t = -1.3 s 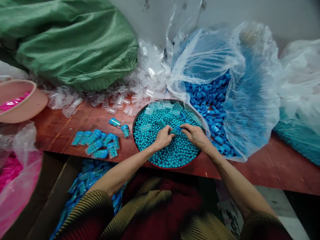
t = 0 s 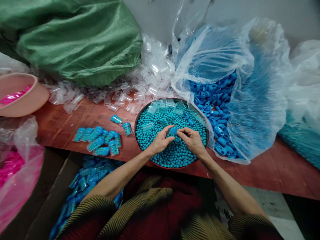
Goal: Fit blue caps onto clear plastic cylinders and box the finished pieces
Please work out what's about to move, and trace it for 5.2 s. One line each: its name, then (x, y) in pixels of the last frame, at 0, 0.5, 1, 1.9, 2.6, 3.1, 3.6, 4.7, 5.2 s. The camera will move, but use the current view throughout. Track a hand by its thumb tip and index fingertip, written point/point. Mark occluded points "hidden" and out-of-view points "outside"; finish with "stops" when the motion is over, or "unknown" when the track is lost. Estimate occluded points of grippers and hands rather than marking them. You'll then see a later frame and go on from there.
clear plastic cylinder: (171, 133) (170, 133) (170, 134) (169, 135) (170, 137) (169, 136) (169, 140) (167, 139) (168, 142)
blue plastic cap: (174, 131) (174, 129) (173, 133) (177, 129) (172, 135) (176, 131) (172, 137) (168, 136) (168, 138)
left hand: (175, 137)/(175, 126) (173, 137)/(173, 125) (173, 139)/(175, 127) (175, 142)/(173, 127) (174, 142)/(174, 128) (177, 144)/(174, 127) (176, 145)/(173, 130) (170, 139)/(169, 132) (171, 141)/(171, 136)
right hand: (177, 133)/(175, 134) (179, 132)/(176, 132) (176, 135)/(174, 135) (179, 132)/(177, 133) (175, 136)/(173, 137) (179, 135)/(177, 135) (176, 140)/(173, 141) (175, 132)/(173, 124) (163, 151)/(166, 133)

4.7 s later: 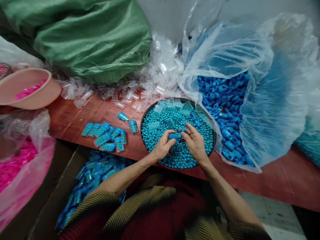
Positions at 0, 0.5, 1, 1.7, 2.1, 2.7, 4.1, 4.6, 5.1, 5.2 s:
clear plastic cylinder: (172, 139) (173, 142) (159, 134) (136, 124) stops
blue plastic cap: (174, 136) (173, 138) (161, 132) (131, 122) stops
clear plastic cylinder: hidden hidden hidden (166, 121) (171, 125) (174, 127) (175, 132) (176, 134) (176, 139) (175, 141)
blue plastic cap: hidden hidden hidden (187, 117) (180, 127) (184, 122) (179, 127) (178, 131) (178, 136) (177, 139)
left hand: (175, 139)/(175, 132) (177, 141)/(177, 136) (161, 135)/(162, 130) (169, 123)/(163, 120) (174, 127)/(170, 121) (176, 130)/(176, 127) (181, 139)/(178, 124) (180, 141)/(180, 125) (182, 144)/(182, 134) (182, 145)/(181, 137)
right hand: (181, 133)/(180, 124) (168, 151)/(172, 133) (166, 147)/(169, 130) (188, 121)/(189, 121) (183, 128)/(181, 127) (186, 126)/(182, 122) (184, 132)/(180, 130) (183, 133)/(179, 132) (183, 139)/(179, 139) (182, 142)/(178, 141)

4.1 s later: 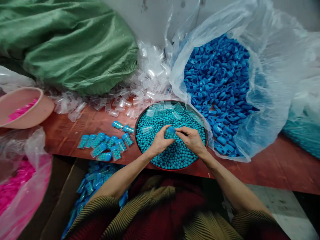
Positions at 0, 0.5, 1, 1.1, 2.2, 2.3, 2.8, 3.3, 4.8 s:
clear plastic cylinder: (169, 134) (169, 136) (170, 141) (169, 143) (169, 140) (168, 141) (130, 140) (122, 146) (122, 146)
blue plastic cap: (171, 129) (171, 132) (171, 138) (170, 141) (168, 136) (168, 137) (134, 137) (119, 142) (119, 142)
clear plastic cylinder: hidden hidden hidden hidden hidden hidden hidden (159, 127) (169, 126)
left hand: (174, 140)/(171, 126) (174, 142)/(173, 126) (175, 145)/(175, 135) (175, 146)/(175, 139) (173, 140)/(171, 135) (173, 141)/(171, 138) (136, 141)/(135, 133) (159, 133)/(158, 124) (169, 130)/(169, 126)
right hand: (176, 133)/(172, 132) (175, 134)/(172, 134) (176, 140)/(172, 141) (175, 143)/(171, 143) (164, 151)/(167, 132) (164, 152)/(166, 135) (164, 140)/(162, 131) (165, 127)/(161, 120) (190, 116)/(186, 112)

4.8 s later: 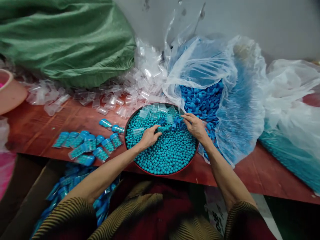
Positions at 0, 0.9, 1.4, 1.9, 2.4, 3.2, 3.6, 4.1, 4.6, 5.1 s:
clear plastic cylinder: (162, 129) (157, 136) (157, 139) (158, 139) (156, 142) (158, 142) (157, 145) (125, 145) (88, 146) (88, 146)
blue plastic cap: (181, 118) (167, 129) (160, 136) (161, 138) (158, 140) (158, 138) (157, 141) (126, 140) (90, 139) (90, 139)
blue plastic cap: hidden hidden hidden hidden hidden hidden hidden (178, 122) (176, 126) (171, 126)
left hand: (161, 133)/(162, 129) (159, 140)/(161, 138) (158, 142)/(161, 136) (161, 144)/(162, 132) (160, 143)/(162, 135) (160, 144)/(162, 133) (160, 143)/(160, 139) (110, 139)/(107, 130) (167, 132)/(167, 128) (164, 131)/(166, 130)
right hand: (184, 120)/(180, 117) (169, 133)/(165, 128) (166, 138)/(161, 135) (164, 139)/(163, 141) (162, 142)/(159, 143) (153, 154)/(158, 133) (150, 153)/(156, 135) (177, 125)/(178, 121) (175, 129)/(177, 126) (174, 129)/(170, 125)

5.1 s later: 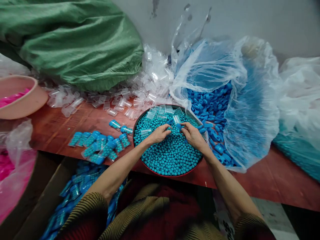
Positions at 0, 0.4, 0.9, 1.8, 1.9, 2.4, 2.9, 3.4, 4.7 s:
clear plastic cylinder: (170, 128) (169, 133) (167, 138) (164, 141) (164, 143) (132, 145) (100, 147) stops
blue plastic cap: (178, 127) (172, 131) (170, 137) (166, 138) (164, 140) (99, 138) (102, 140) stops
clear plastic cylinder: hidden hidden hidden hidden (146, 133) (149, 134) (151, 135) (154, 137) (157, 142)
left hand: (171, 131)/(173, 130) (172, 136)/(172, 126) (171, 139)/(172, 133) (170, 141)/(170, 136) (168, 142)/(168, 137) (107, 141)/(103, 133) (148, 135)/(149, 128) (157, 137)/(156, 129) (162, 137)/(162, 137)
right hand: (181, 130)/(177, 126) (175, 132)/(172, 131) (175, 141)/(171, 137) (159, 151)/(166, 130) (158, 153)/(164, 132) (148, 139)/(145, 132) (174, 140)/(173, 142) (159, 147)/(160, 141) (165, 123)/(168, 120)

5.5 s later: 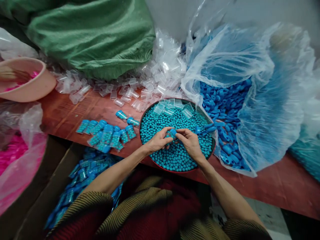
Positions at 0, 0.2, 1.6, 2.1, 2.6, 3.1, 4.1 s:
clear plastic cylinder: (170, 135) (169, 136) (171, 139) (118, 131) hidden hidden hidden
blue plastic cap: (173, 133) (172, 133) (171, 135) (118, 128) hidden hidden hidden
left hand: (175, 139)/(175, 130) (173, 138)/(174, 130) (175, 139)/(174, 135) (125, 128)/(124, 119) (137, 125)/(141, 119) (140, 124)/(141, 116) (165, 109)/(164, 100)
right hand: (176, 133)/(173, 132) (176, 138)/(172, 135) (164, 149)/(169, 134) (157, 155)/(153, 144) (149, 152)/(149, 148) (168, 168)/(160, 159) (178, 108)/(175, 103)

